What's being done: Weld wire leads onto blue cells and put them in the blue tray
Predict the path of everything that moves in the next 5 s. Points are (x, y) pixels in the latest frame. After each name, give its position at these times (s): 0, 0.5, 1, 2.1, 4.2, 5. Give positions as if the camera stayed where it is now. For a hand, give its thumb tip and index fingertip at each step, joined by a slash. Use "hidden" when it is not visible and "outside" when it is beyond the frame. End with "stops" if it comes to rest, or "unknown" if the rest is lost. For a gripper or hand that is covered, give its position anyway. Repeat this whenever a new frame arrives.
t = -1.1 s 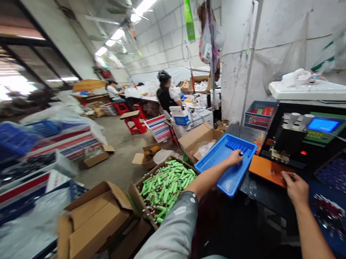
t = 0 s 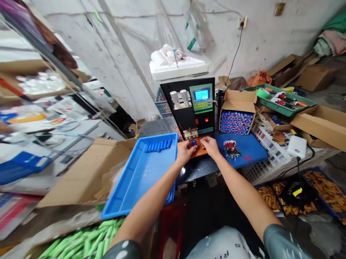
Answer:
thin red and black wire lead: (200, 141) (197, 139) (197, 139) (197, 139) hidden (198, 148)
right hand: (200, 139)/(200, 142) (196, 138)/(196, 140) (194, 138)/(195, 140) (195, 139)/(195, 140) (201, 150)/(203, 144) (197, 148)/(198, 152)

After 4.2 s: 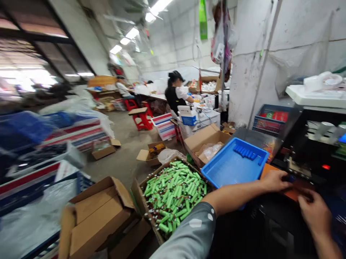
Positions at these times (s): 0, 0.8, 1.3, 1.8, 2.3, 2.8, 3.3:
blue cylindrical cell: (287, 178) (289, 180) (288, 179) (290, 182) (295, 183) (296, 184) (291, 186)
thin red and black wire lead: hidden (293, 190) (288, 190) (295, 193) (299, 192) (297, 190) (302, 192)
left hand: (293, 183)/(290, 178) (291, 185)/(286, 184) (290, 185)/(287, 182) (293, 188)/(289, 183) (296, 189)/(292, 187) (300, 192)/(294, 190) (298, 199)/(296, 188)
right hand: (298, 195)/(299, 190) (293, 188)/(289, 194) (286, 191)/(283, 193) (297, 191)/(293, 193) (304, 190)/(298, 191) (300, 187)/(295, 190) (302, 188)/(300, 194)

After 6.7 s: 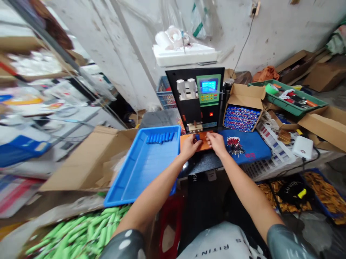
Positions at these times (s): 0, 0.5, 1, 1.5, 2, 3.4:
blue cylindrical cell: (197, 137) (206, 135) (215, 125) (227, 112) hidden hidden
left hand: (202, 140)/(200, 139) (209, 140)/(207, 138) (220, 129)/(217, 123) (228, 114)/(228, 113) (229, 106)/(229, 106) (215, 149)/(215, 150)

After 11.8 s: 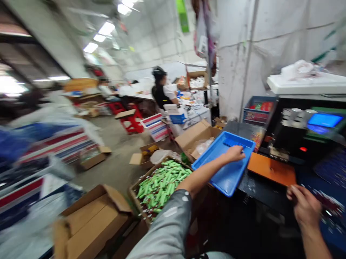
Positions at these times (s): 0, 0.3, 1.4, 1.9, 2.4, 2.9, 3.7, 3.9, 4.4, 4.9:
blue cylindrical cell: (243, 150) (247, 149) hidden (276, 165) stops
thin red and black wire lead: (290, 190) (292, 189) (278, 167) (279, 165) (279, 164) (279, 164) (278, 163) (278, 164) (278, 163) (276, 167)
left hand: (242, 155)/(242, 153) (251, 153)/(249, 153) unknown
right hand: (289, 187)/(290, 187) (292, 184)/(289, 187) (277, 164)/(274, 166) (281, 163)/(276, 165) (279, 162)/(276, 165) (279, 162)/(276, 165) (278, 162)/(276, 165) (278, 162)/(276, 165) (278, 161)/(275, 164) (275, 167)/(274, 170)

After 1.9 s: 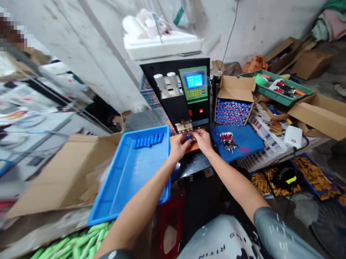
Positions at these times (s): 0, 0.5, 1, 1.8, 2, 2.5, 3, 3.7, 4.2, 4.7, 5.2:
left hand: (193, 140)/(191, 137) (192, 140)/(191, 137) (191, 140)/(190, 137) (191, 139)/(191, 137) (191, 139)/(191, 136) (192, 139)/(191, 135) (192, 140)/(191, 137) (191, 145)/(191, 146) (190, 144)/(190, 146) (192, 147)/(195, 141) (193, 142)/(192, 140)
right hand: (193, 131)/(192, 134) (191, 132)/(192, 135) (190, 132)/(192, 135) (190, 132)/(191, 135) (190, 132)/(191, 135) (190, 132)/(191, 135) (191, 138)/(193, 139) (193, 136)/(196, 140) (190, 140)/(193, 142) (195, 136)/(196, 140) (196, 132)/(197, 137)

